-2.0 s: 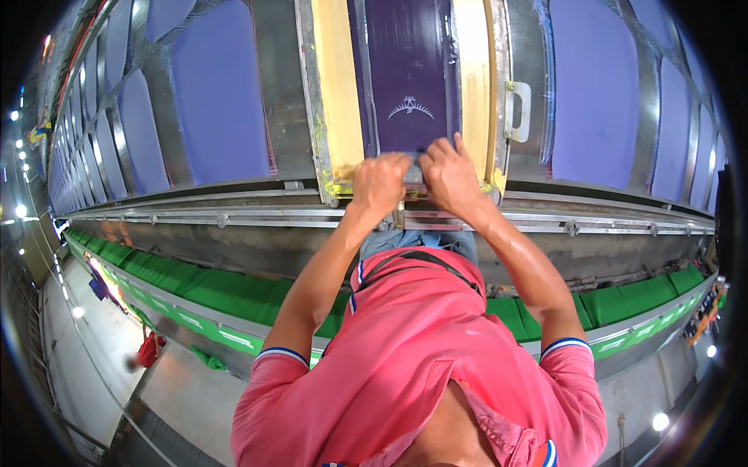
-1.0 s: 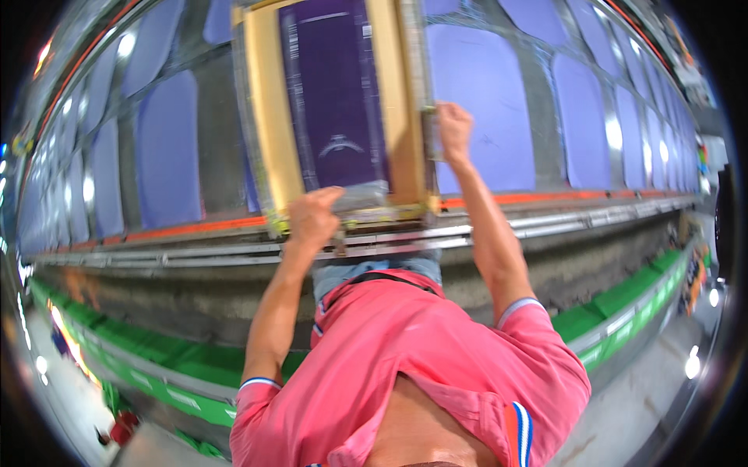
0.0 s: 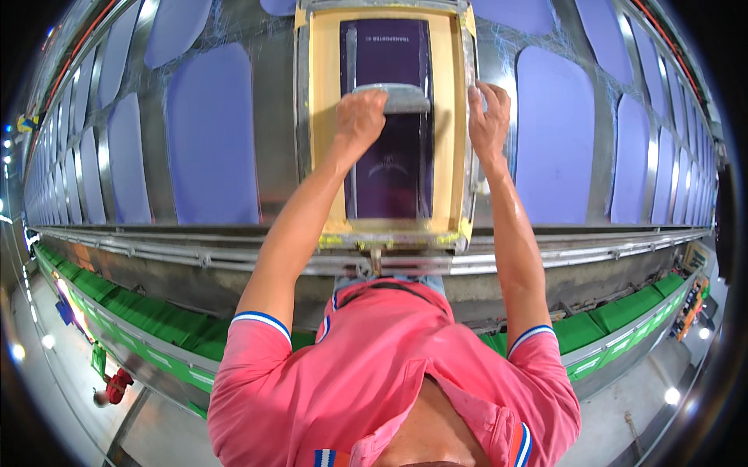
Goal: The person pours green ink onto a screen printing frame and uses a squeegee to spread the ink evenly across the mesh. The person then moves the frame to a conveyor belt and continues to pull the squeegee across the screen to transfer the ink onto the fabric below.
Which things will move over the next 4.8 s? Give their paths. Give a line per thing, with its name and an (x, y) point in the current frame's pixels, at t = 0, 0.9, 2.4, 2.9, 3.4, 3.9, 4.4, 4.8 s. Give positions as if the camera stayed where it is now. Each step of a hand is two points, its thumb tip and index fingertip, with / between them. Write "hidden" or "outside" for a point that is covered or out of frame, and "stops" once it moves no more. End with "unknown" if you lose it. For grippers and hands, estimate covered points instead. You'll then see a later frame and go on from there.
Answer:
yellow screen printing frame with purple mesh: (387, 123) (387, 123) (387, 123) (387, 123) (387, 123) (384, 115) (298, 112) (225, 131)
small grey squeegee: (394, 99) (390, 188) (387, 222) (395, 15) (388, 166) (389, 219) (322, 230) (237, 217)
left hand: (375, 106)/(384, 98) (373, 195)/(381, 191) (372, 220)/(379, 215) (371, 8)/(374, 6) (369, 168)/(377, 164) (372, 224)/(380, 215) (303, 234)/(311, 223) (222, 224)/(230, 209)
right hand: (468, 89)/(479, 79) (404, 193)/(401, 191) (404, 218)/(401, 215) (409, 16)/(408, 13) (404, 167)/(402, 163) (482, 124)/(485, 129) (443, 112)/(441, 126) (330, 120)/(339, 133)

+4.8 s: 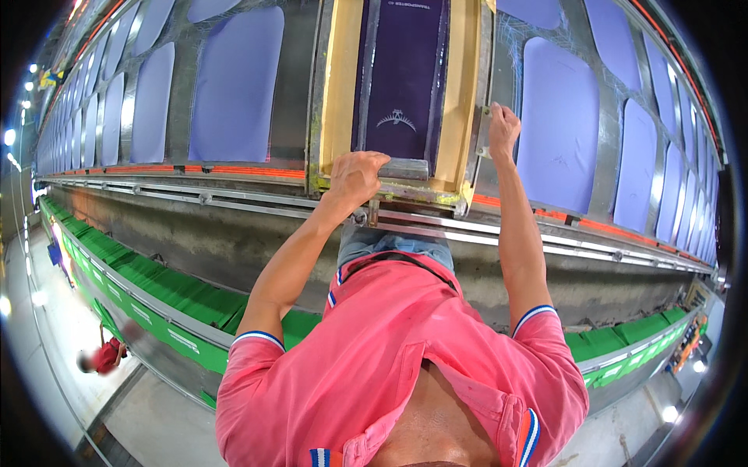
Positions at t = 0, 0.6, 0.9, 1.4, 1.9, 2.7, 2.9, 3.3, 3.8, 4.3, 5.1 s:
yellow screen printing frame with purple mesh: (401, 77) (390, 77) (390, 77) (390, 77) (390, 77) (390, 77) (390, 77) (390, 77) (390, 77) (390, 77) (311, 66)
small grey squeegee: (396, 168) (391, 123) (411, 16) (405, 36) (380, 160) (395, 44) (386, 131) (388, 101) (383, 132) (379, 164) (315, 170)
left hand: (373, 172)/(387, 158) (375, 132)/(385, 119) (388, 20)/(395, 16) (386, 27)/(389, 26) (366, 159)/(376, 155) (379, 45)/(386, 41) (370, 129)/(379, 125) (373, 99)/(379, 98) outside (367, 164)/(370, 161) (288, 177)/(303, 161)
right hand: (496, 103)/(495, 117) (485, 92)/(492, 89) (438, 10)/(444, 4) (416, 33)/(418, 31) (396, 164)/(394, 163) (409, 49)/(411, 46) (400, 134)/(398, 133) (403, 103)/(402, 102) outside (391, 169)/(389, 161) (407, 79)/(408, 92)

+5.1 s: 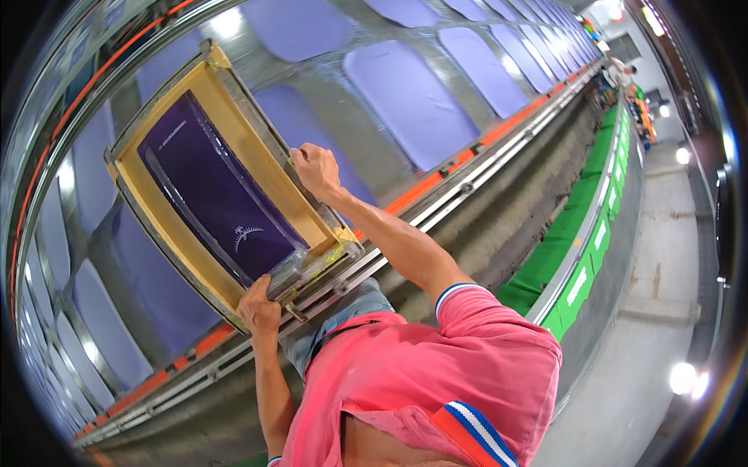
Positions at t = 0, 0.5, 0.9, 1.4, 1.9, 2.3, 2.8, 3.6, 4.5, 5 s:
yellow screen printing frame with purple mesh: (216, 193) (167, 247) (180, 244) (161, 251) (161, 251) (161, 251) (161, 251) (161, 251) (161, 251) (169, 250)
small grey squeegee: (280, 276) (212, 324) (214, 319) (147, 176) (168, 228) (211, 315) (206, 309) (199, 298) (189, 284) (221, 318)
left hand: (264, 297)/(266, 276) (200, 341)/(200, 324) (211, 335)/(208, 319) (141, 187)/(142, 179) (161, 240)/(164, 230) (206, 322)/(207, 315) (130, 172)/(130, 170) (193, 305)/(194, 300) (186, 295)/(185, 287) (212, 330)/(212, 316)
right hand: (297, 149)/(304, 159) (232, 207)/(244, 213) (239, 202)/(250, 208) (153, 174)/(153, 157) (176, 226)/(173, 223) (218, 307)/(215, 308) (147, 155)/(150, 154) (207, 291)/(205, 291) (197, 278)/(192, 276) (235, 202)/(251, 198)

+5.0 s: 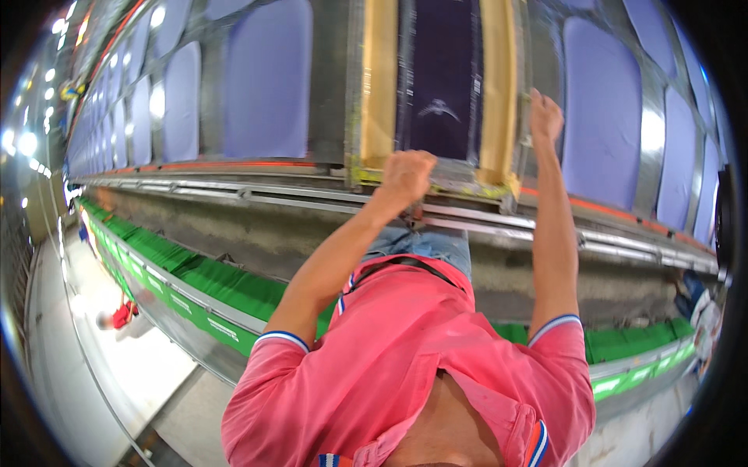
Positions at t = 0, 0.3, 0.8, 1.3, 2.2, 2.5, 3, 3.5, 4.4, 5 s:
yellow screen printing frame with purple mesh: (439, 68) (415, 52) (274, 73) (294, 72) (284, 69) stops
small grey squeegee: (442, 172) (428, 172) (284, 149) (289, 156) (296, 22) (282, 125) (292, 26) (287, 46) outside (282, 127)
left hand: (420, 174)/(431, 162) (401, 178)/(414, 161) (266, 156)/(277, 142) (278, 163)/(284, 152) (282, 19)/(285, 17) (273, 134)/(279, 127) (280, 34)/(288, 26) (275, 49)/(283, 42) outside (272, 135)/(281, 123)
right hand: (534, 91)/(541, 100) (541, 75)/(540, 95) (381, 69)/(386, 90) (377, 72)/(390, 78) (307, 15)/(311, 13) (293, 127)/(290, 125) (301, 26)/(303, 26) (298, 44)/(300, 44) outside (289, 126)/(290, 125)

